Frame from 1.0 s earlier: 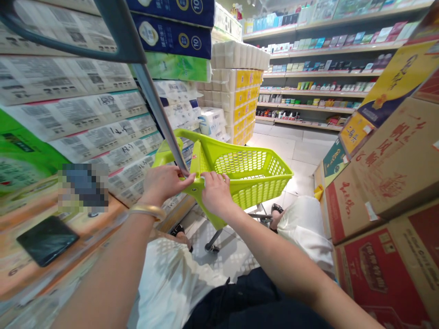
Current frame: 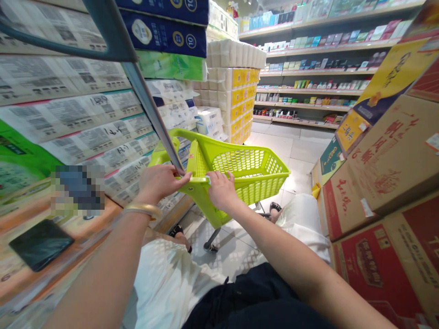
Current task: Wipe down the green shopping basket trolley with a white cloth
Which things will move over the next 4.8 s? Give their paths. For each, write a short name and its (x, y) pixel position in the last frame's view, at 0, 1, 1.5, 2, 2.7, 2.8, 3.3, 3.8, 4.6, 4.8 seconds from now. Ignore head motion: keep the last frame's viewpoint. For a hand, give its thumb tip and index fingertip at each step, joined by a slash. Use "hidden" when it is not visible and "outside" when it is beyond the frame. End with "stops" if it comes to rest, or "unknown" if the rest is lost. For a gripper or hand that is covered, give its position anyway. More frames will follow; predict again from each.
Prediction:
small white cloth: (208, 179) (206, 178) (250, 177) (213, 179) (225, 178) (217, 179) (255, 177) (199, 176) (228, 177) (252, 176)
right hand: (213, 186)/(207, 177) (211, 184)/(205, 177) (253, 182)/(248, 176) (217, 185)/(211, 177) (228, 184)/(224, 176) (220, 186)/(215, 176) (257, 182)/(251, 175) (206, 181)/(197, 174) (234, 183)/(225, 177) (255, 181)/(247, 176)

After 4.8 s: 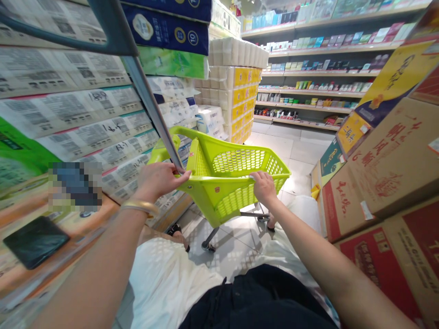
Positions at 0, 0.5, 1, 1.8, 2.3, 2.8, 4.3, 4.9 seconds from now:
small white cloth: (252, 176) (205, 175) (255, 177) (225, 178) (241, 177) (215, 178) (235, 178) (246, 177)
right hand: (255, 181)/(247, 177) (211, 182)/(203, 176) (258, 181)/(250, 177) (232, 185)/(223, 177) (245, 183)/(238, 177) (223, 186)/(213, 177) (239, 185)/(231, 177) (252, 183)/(243, 177)

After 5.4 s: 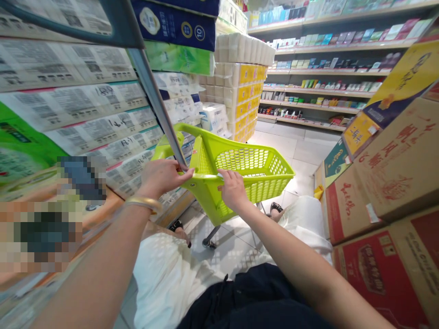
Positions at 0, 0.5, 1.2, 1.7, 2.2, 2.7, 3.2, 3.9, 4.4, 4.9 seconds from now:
green shopping basket trolley: (230, 170) (230, 170) (231, 169) (230, 170) (231, 170) (229, 171) (226, 170) (220, 172) stops
small white cloth: (220, 175) (252, 176) (242, 177) (235, 177) (207, 175) (252, 177) (247, 182) (242, 183) (260, 181) (256, 181)
left hand: (194, 170)/(181, 175) (194, 170)/(180, 175) (193, 170)/(180, 174) (193, 171)/(180, 175) (193, 170)/(180, 175) (191, 170)/(178, 174) (179, 171)/(158, 154) (220, 198)/(223, 182) stops
right hand: (227, 184)/(219, 172) (257, 181)/(248, 176) (199, 181)/(194, 172) (240, 183)/(232, 175) (214, 183)/(206, 174) (256, 184)/(248, 177) (252, 187)/(245, 180) (250, 190)/(242, 182) (262, 187)/(255, 180) (261, 187)/(252, 180)

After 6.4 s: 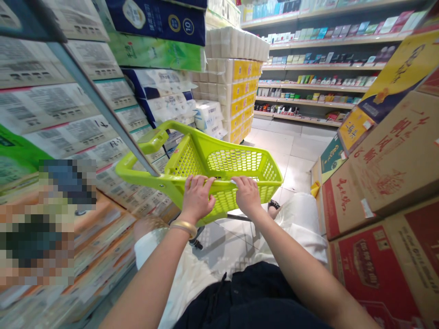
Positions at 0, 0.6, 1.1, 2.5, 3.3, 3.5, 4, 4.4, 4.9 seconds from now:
small white cloth: (234, 181) (260, 180) (247, 181) (243, 179) hidden hidden hidden hidden hidden
right hand: (240, 188)/(231, 179) (261, 186)/(255, 179) (254, 188)/(246, 176) (243, 177)/(244, 180) (250, 176)/(251, 183) (231, 177)/(235, 181) (264, 175)/(264, 182) (236, 178)/(238, 184) (263, 177)/(262, 183)

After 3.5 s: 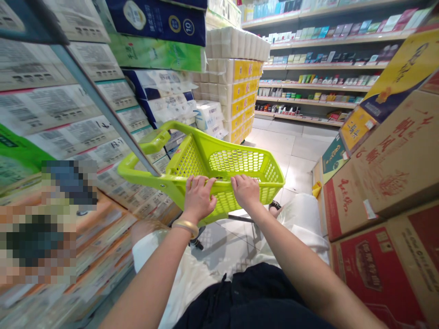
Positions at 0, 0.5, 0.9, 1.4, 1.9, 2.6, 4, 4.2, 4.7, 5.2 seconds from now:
green shopping basket trolley: (214, 172) (214, 171) (214, 171) (215, 170) (215, 172) (217, 171) (233, 169) (233, 169) (232, 170) (231, 172)
left hand: (212, 195)/(215, 180) (213, 195)/(216, 180) (212, 194)/(215, 180) (214, 194)/(217, 180) (212, 195)/(215, 182) (207, 190)/(213, 176) (220, 188)/(215, 175) (220, 187)/(215, 174) (217, 195)/(207, 180) (217, 195)/(207, 179)
right hand: (232, 178)/(235, 181) (264, 175)/(265, 183) (237, 178)/(238, 184) (264, 177)/(263, 183) (243, 181)/(245, 186) (271, 185)/(270, 191) (230, 199)/(229, 203) (247, 195)/(247, 200) (225, 206)/(227, 214) (248, 200)/(250, 209)

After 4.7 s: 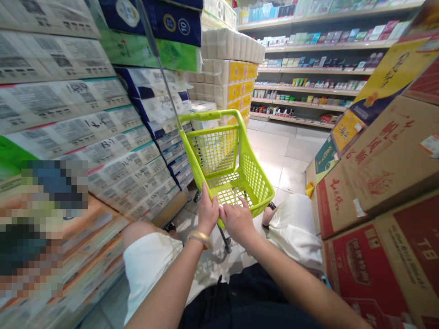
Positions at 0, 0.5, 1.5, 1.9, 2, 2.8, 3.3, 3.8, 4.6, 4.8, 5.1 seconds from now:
left hand: (213, 196)/(203, 181) (213, 196)/(203, 181) (212, 197)/(204, 181) (214, 193)/(206, 178) (214, 192)/(206, 178) (211, 189)/(205, 175) (210, 186)/(204, 171) (212, 186)/(207, 173) stops
right hand: (221, 208)/(223, 215) (244, 201)/(245, 209) (216, 212)/(221, 218) (248, 201)/(250, 209) (248, 200)/(250, 209) (240, 202)/(242, 210) (238, 201)/(240, 208) (219, 202)/(222, 208) (220, 204)/(223, 210) (237, 202)/(239, 208) (233, 202)/(236, 208)

